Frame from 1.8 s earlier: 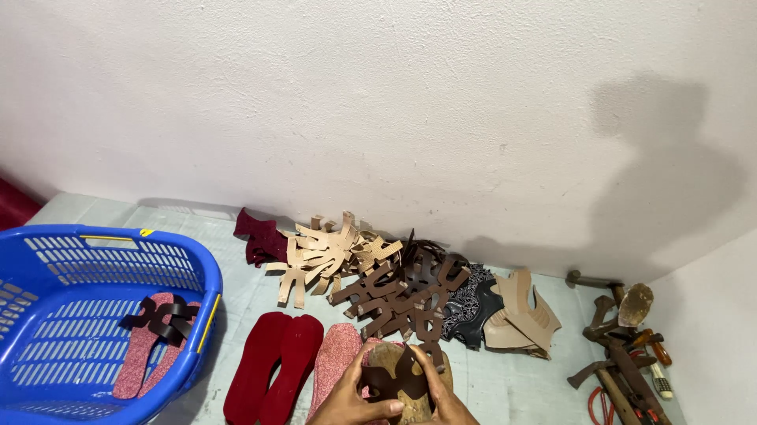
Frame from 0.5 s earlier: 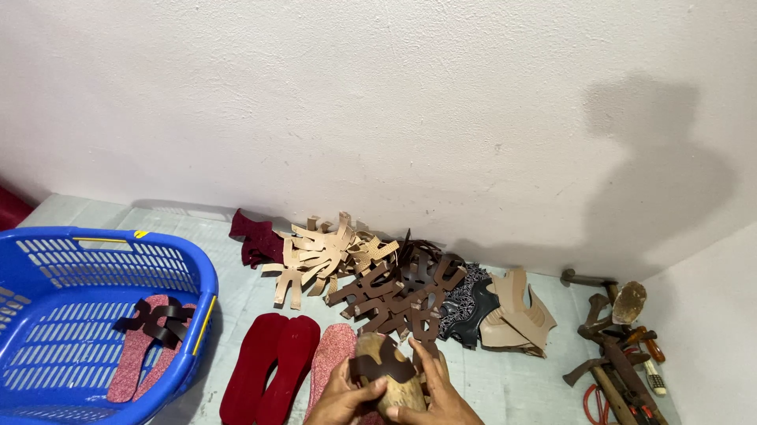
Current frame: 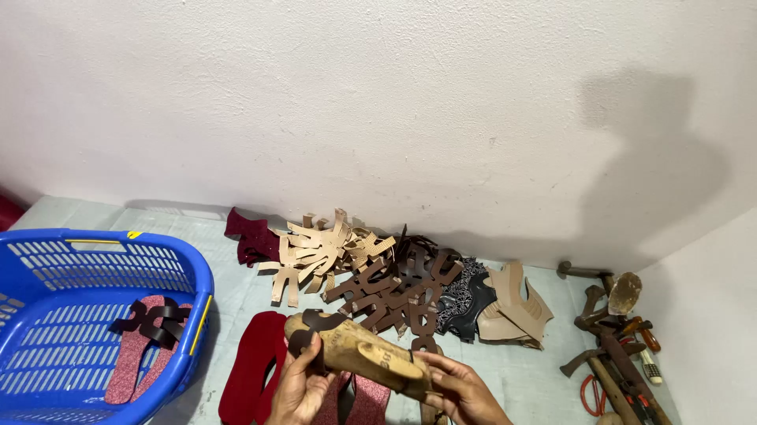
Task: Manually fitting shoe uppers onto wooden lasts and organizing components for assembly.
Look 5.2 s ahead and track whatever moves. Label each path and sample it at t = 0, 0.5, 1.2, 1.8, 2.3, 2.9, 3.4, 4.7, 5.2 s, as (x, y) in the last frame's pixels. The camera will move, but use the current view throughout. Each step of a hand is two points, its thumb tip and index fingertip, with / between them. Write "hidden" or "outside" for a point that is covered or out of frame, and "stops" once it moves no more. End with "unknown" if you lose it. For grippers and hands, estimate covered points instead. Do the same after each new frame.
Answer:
wooden shoe last: (358, 352) (361, 350) (347, 356) (363, 392) outside (489, 415) (479, 387) (469, 384) (469, 384)
pink sandal with brown upper: (317, 331) (315, 338) (306, 342) (331, 367) (346, 391) outside outside outside outside
left hand: (318, 339)/(313, 326) (320, 346)/(314, 337) (314, 349)/(299, 334) (333, 374)/(327, 359) (328, 377)/(321, 370) (369, 409)/(364, 394) (387, 414)/(378, 401) outside/(428, 413) outside/(405, 421)
right hand: (434, 371)/(416, 359) (415, 363)/(410, 348) (443, 370)/(448, 354) outside/(404, 394) outside outside (474, 410)/(494, 408) outside/(444, 402) outside/(438, 407)

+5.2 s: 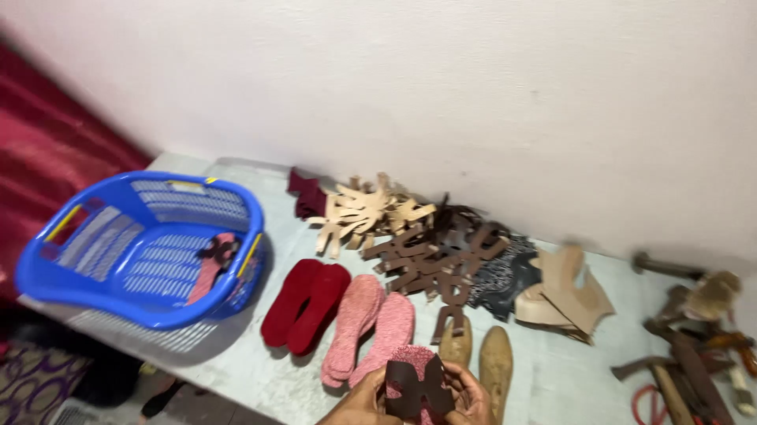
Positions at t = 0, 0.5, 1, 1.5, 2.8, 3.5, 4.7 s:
pink sandal with brown upper: (416, 392) (340, 399) outside (148, 421) (173, 267) (210, 284) (218, 286)
left hand: (402, 413)/(397, 356) outside/(301, 392) outside outside/(117, 406) (144, 282)/(151, 270) (184, 294)/(193, 282) (152, 298)/(175, 285)
right hand: (443, 404)/(439, 361) (353, 413)/(371, 360) outside/(204, 405) outside/(147, 387) (159, 250)/(188, 234) (194, 288)/(203, 289) (154, 294)/(177, 271)

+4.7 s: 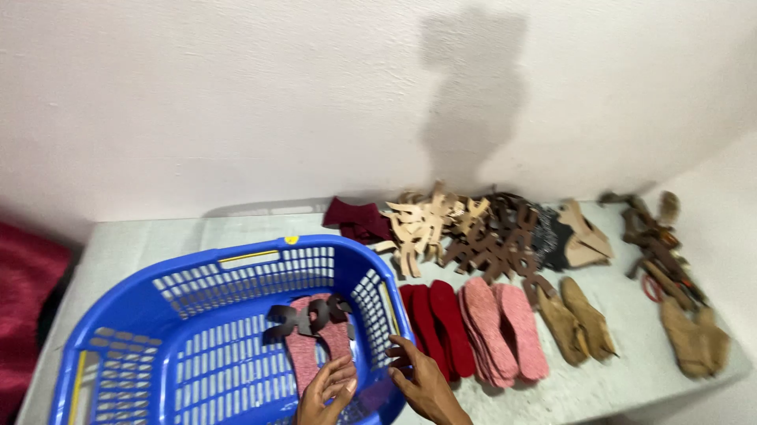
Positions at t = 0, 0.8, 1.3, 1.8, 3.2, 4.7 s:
pink speckled insole: (490, 327) (490, 327) (490, 327) (490, 327) (488, 318) (516, 334)
left hand: (352, 383)/(346, 360) (492, 424)/(482, 402) outside/(515, 420) (515, 359)/(502, 357) (484, 318)/(474, 311) (519, 349)/(506, 344)
right hand: (392, 373)/(392, 338) outside/(506, 394) (543, 424)/(539, 399) (545, 360)/(537, 344) (499, 315)/(493, 302) (553, 338)/(557, 323)

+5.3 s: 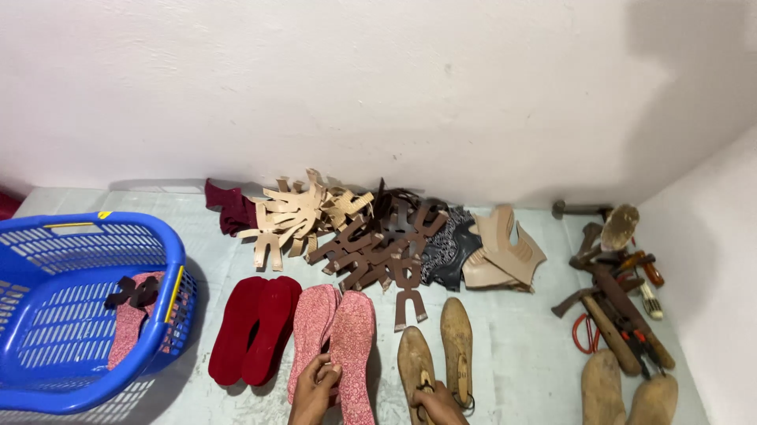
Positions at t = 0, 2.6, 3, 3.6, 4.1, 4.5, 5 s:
pink speckled insole: (352, 358) (321, 260) (300, 247) (288, 244) (276, 241) (268, 235) (249, 246)
wooden shoe last: (416, 374) (321, 313) (295, 311) (282, 307) (282, 306) (274, 299) (258, 296)
left hand: (338, 365)/(336, 358) (310, 377)/(294, 298) (287, 349)/(266, 283) (277, 328)/(248, 273) (279, 329)/(248, 273) (276, 324)/(242, 271) (202, 287)/(216, 266)
right hand: (415, 396)/(425, 392) (325, 396)/(356, 344) (306, 377)/(343, 311) (296, 383)/(326, 308) (299, 375)/(324, 313) (319, 356)/(321, 351) (315, 388)/(320, 371)

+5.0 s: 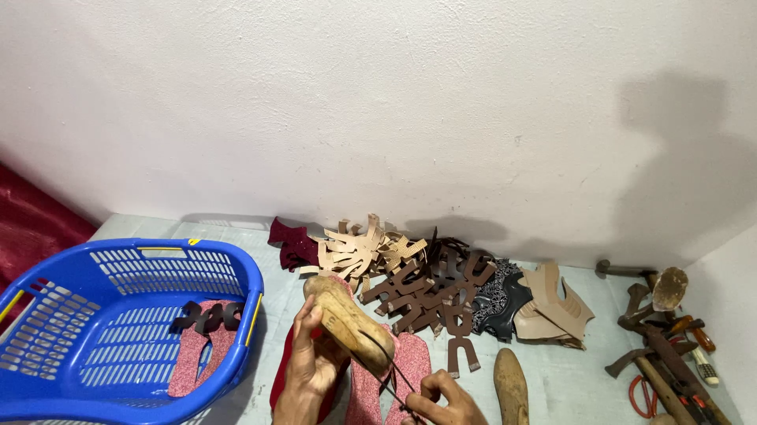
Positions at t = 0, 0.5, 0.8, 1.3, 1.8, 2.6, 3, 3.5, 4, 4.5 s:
pink speckled insole: (336, 280) (357, 301) (361, 304) (359, 308) (391, 326) (413, 314) (419, 317) hidden hidden hidden
wooden shoe last: (350, 326) (358, 350) (362, 353) (354, 370) (376, 370) (397, 346) (399, 353) (407, 382) (396, 404) (398, 407)
dark brown H-shaped upper: (459, 338) (459, 338) (459, 338) (459, 338) (459, 338) (461, 332) (456, 331) (437, 334) (423, 387) (421, 383)
left hand: (316, 312)/(312, 296) (323, 332)/(331, 312) (324, 332)/(338, 315) (330, 365)/(328, 324) (373, 384)/(359, 335) (398, 363)/(371, 322) (402, 381)/(376, 329) (401, 420)/(390, 348) outside/(382, 365) outside/(380, 367)
right hand: (405, 418)/(408, 402) (407, 391)/(404, 372) (411, 402)/(412, 395) (451, 411)/(430, 380) (459, 386)/(457, 368) (459, 342)/(475, 335) (462, 337)/(469, 333) (456, 352)/(458, 338) (442, 391)/(432, 377) (433, 390)/(438, 343)

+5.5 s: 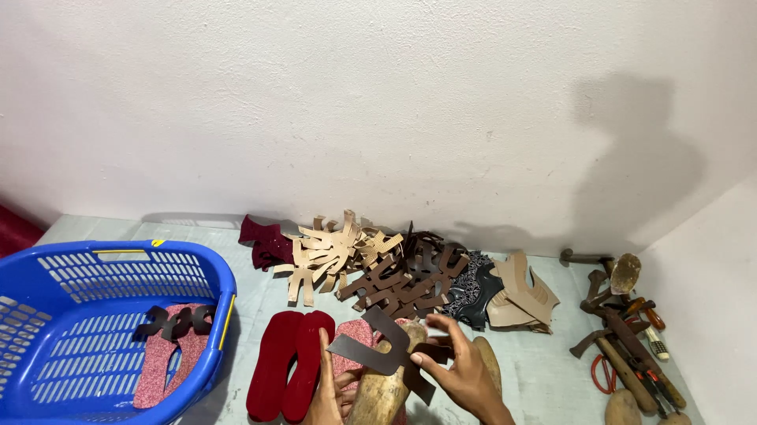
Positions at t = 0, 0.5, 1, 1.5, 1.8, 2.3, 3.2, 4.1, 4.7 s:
pink speckled insole: (405, 322) (409, 327) (415, 332) (419, 328) (423, 340) (431, 364) (435, 367) (430, 334) (433, 334)
wooden shoe last: (384, 381) (385, 386) (390, 382) (397, 378) (398, 381) (402, 392) (406, 393) (403, 375) (407, 376)
dark brown H-shaped upper: (400, 358) (397, 367) (394, 366) (400, 368) (399, 382) (397, 400) (401, 399) (400, 372) (407, 372)
left hand: (375, 413)/(341, 343) (377, 411)/(355, 336) (385, 419)/(374, 334) (392, 404)/(373, 329) (384, 404)/(372, 337) (377, 403)/(379, 355) (392, 405)/(382, 349) (396, 401)/(374, 331) (401, 396)/(376, 330)
right hand: (412, 357)/(428, 317) (411, 364)/(412, 335) (410, 362)/(413, 331) (424, 357)/(431, 331) (444, 347)/(440, 347) (445, 364)/(441, 367) (440, 366)/(430, 326) (420, 374)/(426, 341) (403, 386)/(419, 332)

